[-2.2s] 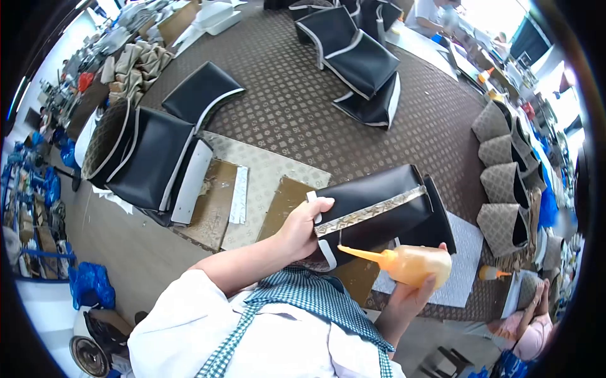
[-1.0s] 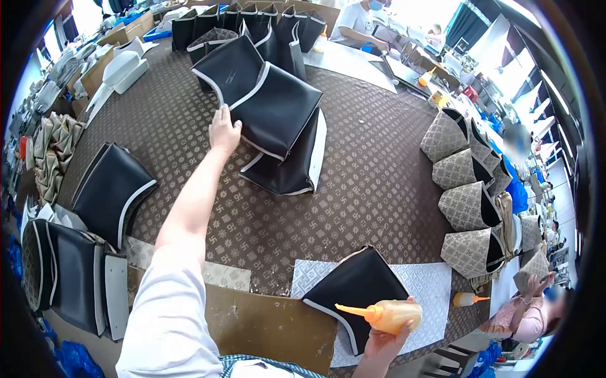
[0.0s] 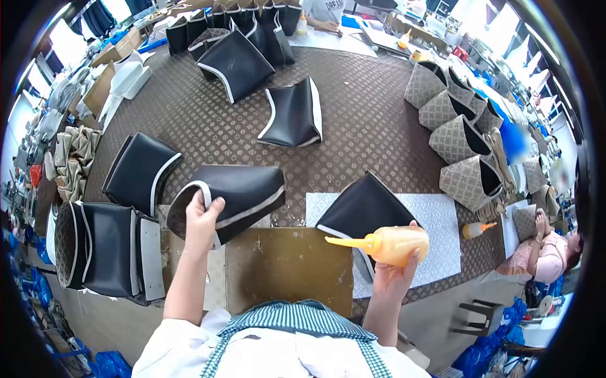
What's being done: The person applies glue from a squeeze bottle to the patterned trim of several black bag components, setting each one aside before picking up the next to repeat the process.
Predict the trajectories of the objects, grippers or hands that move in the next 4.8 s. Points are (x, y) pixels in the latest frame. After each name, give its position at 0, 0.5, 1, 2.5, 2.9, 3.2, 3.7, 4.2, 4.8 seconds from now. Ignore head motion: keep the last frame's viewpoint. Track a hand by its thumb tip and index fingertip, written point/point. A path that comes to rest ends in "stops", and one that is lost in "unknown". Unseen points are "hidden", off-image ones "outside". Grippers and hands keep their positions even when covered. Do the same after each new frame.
orange glue squeeze bottle: (395, 245) (422, 276) (407, 245) (371, 267) (354, 282) (353, 284) (343, 285) (388, 268) (405, 256)
black bag component with patterned trim: (230, 198) (307, 272) (300, 282) (288, 274) (285, 275) (287, 276) (291, 278) (237, 246) (290, 279)
left hand: (221, 198)/(220, 186) (250, 270)/(269, 263) (235, 274)/(258, 266) (237, 270)/(262, 264) (237, 270)/(263, 262) unknown
right hand: (420, 253)/(415, 225) (442, 290)/(447, 260) (416, 251)/(442, 231) (384, 274)/(403, 245) (368, 290)/(390, 256) (368, 293)/(390, 258) (369, 286)/(362, 255) (412, 274)/(405, 250) (421, 266)/(433, 242)

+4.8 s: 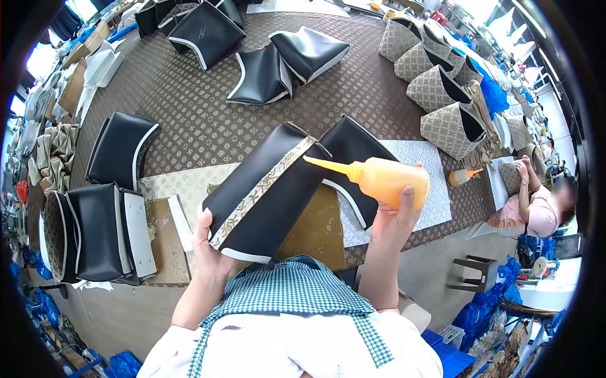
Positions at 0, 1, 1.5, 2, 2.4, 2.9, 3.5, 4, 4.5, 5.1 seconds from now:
orange glue squeeze bottle: (390, 181) (367, 176) (353, 193) (341, 210) (334, 208) (364, 187) (354, 171) (354, 159) (360, 153) (363, 141)
black bag component with patterned trim: (265, 193) (265, 194) (269, 193) (272, 191) (273, 190) (282, 181) (129, 105) (168, 125) (112, 135) (134, 144)
left hand: (202, 211)/(227, 198) (203, 218)/(229, 203) (204, 216)/(232, 202) (209, 214)/(236, 199) (211, 211)/(237, 196) (219, 182)/(238, 175) (97, 115)/(99, 114) (114, 100)/(121, 102) (153, 96)/(148, 107) (240, 104)/(232, 100)
right hand: (409, 188)/(418, 167) (382, 178)/(396, 158) (368, 195)/(383, 169) (357, 216)/(375, 179) (351, 212)/(364, 178) (389, 188)/(386, 166) (377, 171)/(372, 153) (377, 158)/(373, 143) (381, 150)/(376, 139) (381, 133)/(377, 130)

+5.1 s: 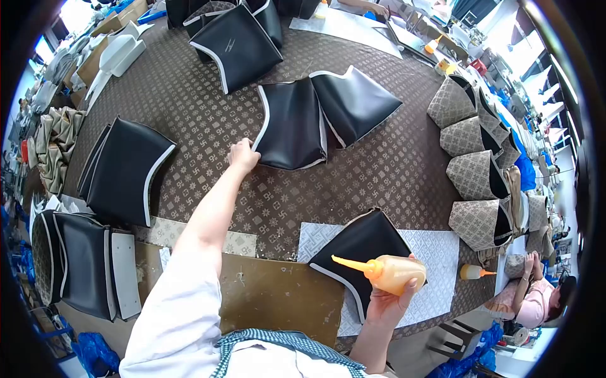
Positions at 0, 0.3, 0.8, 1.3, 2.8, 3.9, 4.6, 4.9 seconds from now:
orange glue squeeze bottle: (395, 274) (394, 289) (414, 343) (414, 362) (386, 360) outside (396, 354) (396, 353)
black bag component with patterned trim: (290, 126) (261, 179) (290, 318) (288, 353) (283, 352) (287, 355) (259, 342) (236, 274)
left hand: (258, 156)/(249, 147) (229, 219)/(225, 216) (193, 285)/(205, 267) (220, 352)/(245, 340) (220, 354)/(246, 341) (230, 358)/(256, 343) (160, 320)/(206, 307) (238, 300)/(230, 276)
right hand: (419, 280)/(414, 258) (418, 300)/(415, 271) (436, 360)/(441, 321) outside/(450, 348) (397, 375)/(425, 342) outside/(386, 365) (418, 368)/(419, 335) (415, 366)/(418, 336)

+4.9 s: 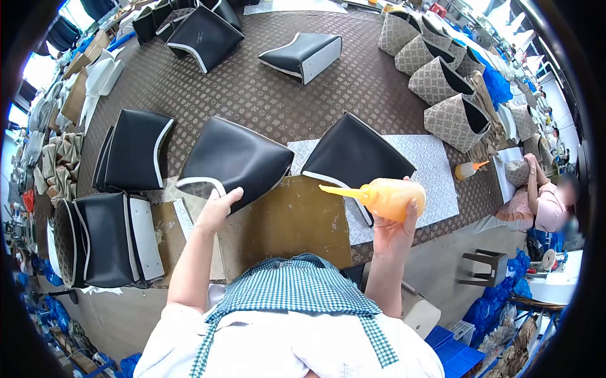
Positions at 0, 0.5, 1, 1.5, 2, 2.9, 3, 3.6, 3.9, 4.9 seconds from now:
orange glue squeeze bottle: (392, 198) (403, 187) (382, 149) (375, 153) (366, 171) (340, 203) (335, 208) (358, 182) (382, 174) (387, 159)
black bag component with patterned trim: (234, 163) (269, 184) (270, 189) (271, 190) (276, 188) (280, 183) (279, 183) (285, 185) (248, 165) (100, 163)
left hand: (240, 190)/(233, 181) (210, 213)/(236, 195) (215, 219)/(240, 205) (217, 219)/(241, 204) (220, 219)/(244, 204) (221, 214)/(244, 198) (221, 213)/(244, 198) (228, 211)/(238, 195) (190, 160)/(198, 147) (246, 119)/(236, 110)
right hand: (416, 203)/(408, 181) (426, 193)/(428, 170) (396, 150)/(417, 133) (388, 152)/(403, 135) (383, 170)/(393, 149) (358, 206)/(371, 171) (355, 210)/(367, 174) (378, 186)/(392, 155) (406, 179)/(408, 155) (408, 158)/(404, 147)

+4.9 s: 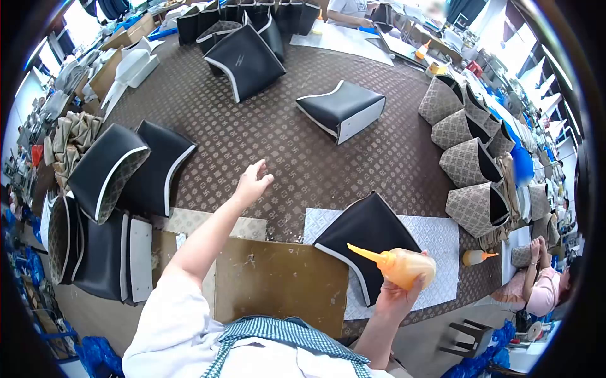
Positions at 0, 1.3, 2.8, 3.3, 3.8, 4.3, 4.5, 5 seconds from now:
orange glue squeeze bottle: (405, 267) (404, 251) (419, 314) (414, 289) (412, 286) (399, 291) (391, 297) (368, 322)
black bag component with patterned trim: (344, 111) (248, 182) (292, 291) (294, 293) (292, 292) (292, 290) (295, 292) (298, 294)
left hand: (270, 177)/(262, 161) (244, 229)/(245, 228) (226, 293)/(264, 289) (222, 295)/(259, 290) (224, 294)/(258, 288) (225, 295)/(260, 289) (228, 296)/(262, 290) (230, 295)/(270, 289)
right hand: (426, 276)/(425, 255) (428, 258)/(422, 239) (436, 332)/(447, 299) (422, 299)/(452, 280) (423, 295)/(447, 272) (413, 300)/(432, 276) (405, 306)/(423, 280) (383, 333)/(404, 297)

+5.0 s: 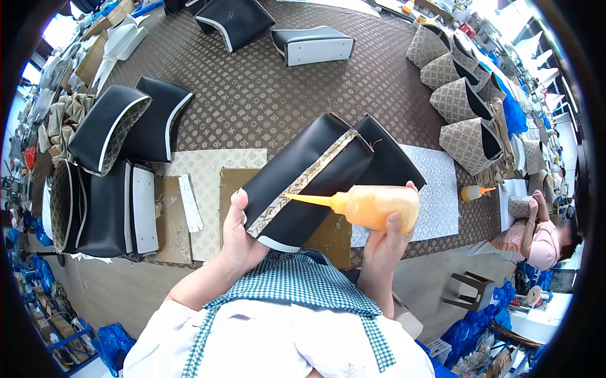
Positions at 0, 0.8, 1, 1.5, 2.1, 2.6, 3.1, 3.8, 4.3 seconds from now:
orange glue squeeze bottle: (379, 208) (364, 212) (376, 205) (399, 199) (419, 173) (400, 144) (390, 151) (373, 174) (370, 191)
black bag component with patterned trim: (305, 182) (307, 181) (280, 155) (260, 149) (289, 166) stops
left hand: (237, 189)/(277, 186) (241, 188)/(278, 184) (197, 153)/(243, 136) (224, 152)/(230, 145) (221, 182)/(259, 173) (218, 183)/(256, 174) (218, 183)/(253, 174) (222, 182)/(256, 173) (227, 177)/(263, 169)
right hand: (397, 212)/(410, 184) (384, 215)/(394, 184) (402, 206)/(395, 179) (424, 204)/(420, 182) (437, 180)/(443, 163) (413, 143)/(431, 131) (408, 151)/(414, 138) (391, 175)/(398, 156) (390, 195)/(398, 168)

